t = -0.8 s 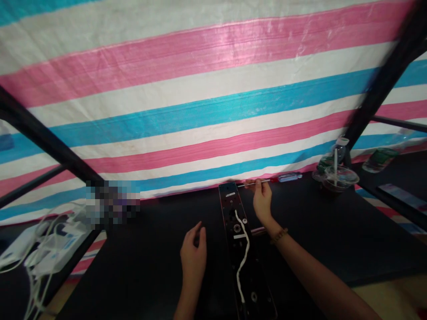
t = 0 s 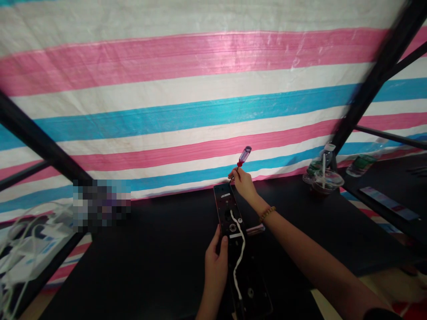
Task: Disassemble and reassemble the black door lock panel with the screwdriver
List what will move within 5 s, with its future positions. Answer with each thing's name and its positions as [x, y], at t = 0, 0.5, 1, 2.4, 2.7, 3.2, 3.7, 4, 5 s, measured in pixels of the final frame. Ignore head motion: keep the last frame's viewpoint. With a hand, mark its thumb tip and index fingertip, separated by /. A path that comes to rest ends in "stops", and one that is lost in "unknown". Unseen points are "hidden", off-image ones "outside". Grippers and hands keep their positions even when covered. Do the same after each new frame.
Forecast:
screwdriver with purple and red handle: [238, 166] [231, 164] [226, 166] [241, 156] stops
right hand: [233, 170]/[231, 175] [229, 168]/[228, 173] [229, 171]/[225, 172] [229, 165]/[228, 168] [229, 166]/[228, 166] [230, 166]/[228, 166] [230, 165]/[228, 165] [230, 166]/[228, 164] [230, 166]/[228, 168]

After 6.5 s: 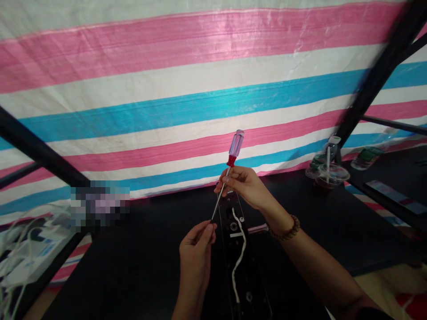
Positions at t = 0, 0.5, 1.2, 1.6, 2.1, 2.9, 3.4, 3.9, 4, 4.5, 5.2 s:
screwdriver with purple and red handle: [227, 175] [277, 201] [276, 208] stops
black lock back plate: [240, 244] [240, 244] [240, 243] [250, 249] [374, 234] [319, 225] [311, 221] stops
white connector cable: [243, 251] [243, 251] [243, 251] [243, 251] [243, 251] [243, 251] [243, 251] [243, 251] [243, 251] [249, 206] [282, 227]
small brass-colored metal plate: hidden hidden hidden hidden [236, 235] [214, 243] [214, 249] stops
small metal spring ring: hidden hidden hidden hidden hidden [234, 227] [234, 225] [273, 230] stops
left hand: [212, 225]/[209, 223] [186, 226]/[186, 224] [212, 247]/[211, 237] unknown
right hand: [224, 177]/[223, 181] [275, 199]/[276, 205] [227, 203]/[223, 203] [240, 212]/[232, 217] [373, 220]/[357, 218] [291, 188]/[287, 182] [234, 232]/[231, 227] [274, 230]/[269, 224] [264, 226]/[259, 219] [225, 212]/[223, 213] [238, 203]/[231, 197]

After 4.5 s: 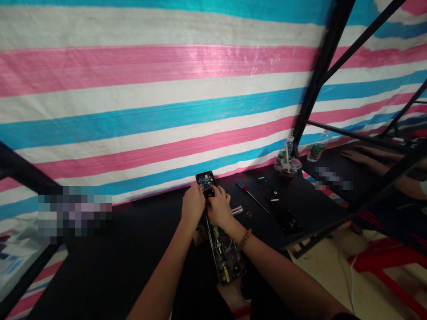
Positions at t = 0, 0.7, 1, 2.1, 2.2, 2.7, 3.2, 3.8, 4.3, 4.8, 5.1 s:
black door lock body: [220, 231] [220, 230] [219, 230] [219, 228] [218, 227] [219, 224] stops
white connector cable: [228, 199] [257, 213] stops
left hand: [200, 190]/[201, 190] [213, 224]/[204, 216] [209, 227]/[207, 218] [194, 185]/[195, 183] [193, 184]/[198, 184] [194, 186]/[204, 187] [195, 189]/[196, 186] [195, 190]/[197, 188] [196, 191]/[197, 188] [195, 188]/[196, 186] [195, 186]/[201, 189]
right hand: [207, 204]/[205, 206] [218, 196]/[212, 192] [215, 189]/[212, 189] [210, 178]/[206, 181] [211, 178]/[205, 185] [211, 181]/[206, 189] [210, 186]/[208, 182] [210, 187]/[209, 184] [210, 186]/[209, 184] [211, 182]/[209, 188] [211, 181]/[209, 189]

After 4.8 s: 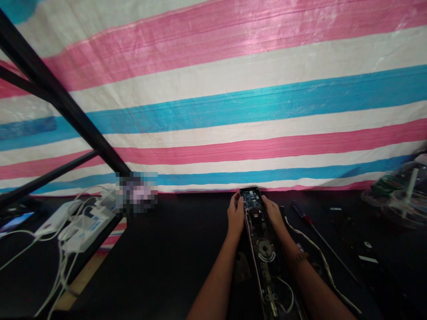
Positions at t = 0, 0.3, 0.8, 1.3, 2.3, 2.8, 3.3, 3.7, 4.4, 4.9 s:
left hand: [241, 198]/[241, 193] [241, 196]/[247, 200] [241, 198]/[251, 208] [241, 197]/[238, 194] [244, 199]/[241, 192] [243, 197]/[243, 193] [244, 198]/[246, 196] [243, 200]/[251, 205] [242, 199]/[244, 199] [243, 201]/[245, 198]

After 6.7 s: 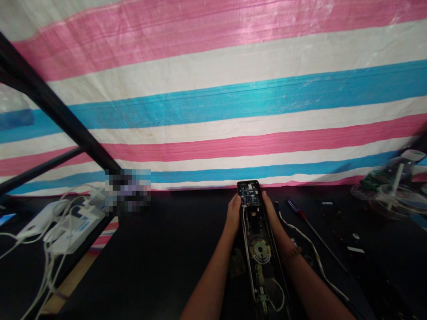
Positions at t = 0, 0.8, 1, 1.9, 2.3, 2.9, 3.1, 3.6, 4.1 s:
left hand: [240, 196]/[248, 196] [238, 196]/[237, 193] [238, 196]/[239, 194] [236, 196]/[237, 194] [237, 194]/[242, 200] [237, 194]/[245, 201] [236, 194]/[244, 198] [236, 195]/[236, 193] [236, 196]/[239, 193]

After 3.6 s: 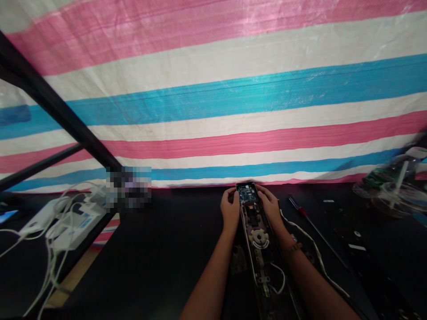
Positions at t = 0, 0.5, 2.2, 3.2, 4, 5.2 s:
left hand: [237, 193]/[237, 190] [237, 193]/[240, 191] [236, 192]/[247, 194] [239, 196]/[240, 189] [238, 193]/[237, 188] [238, 192]/[245, 197]
right hand: [258, 192]/[255, 187] [257, 193]/[253, 190] [260, 188]/[248, 193] [255, 193]/[253, 190] [258, 189]/[253, 191] [259, 188]/[251, 196]

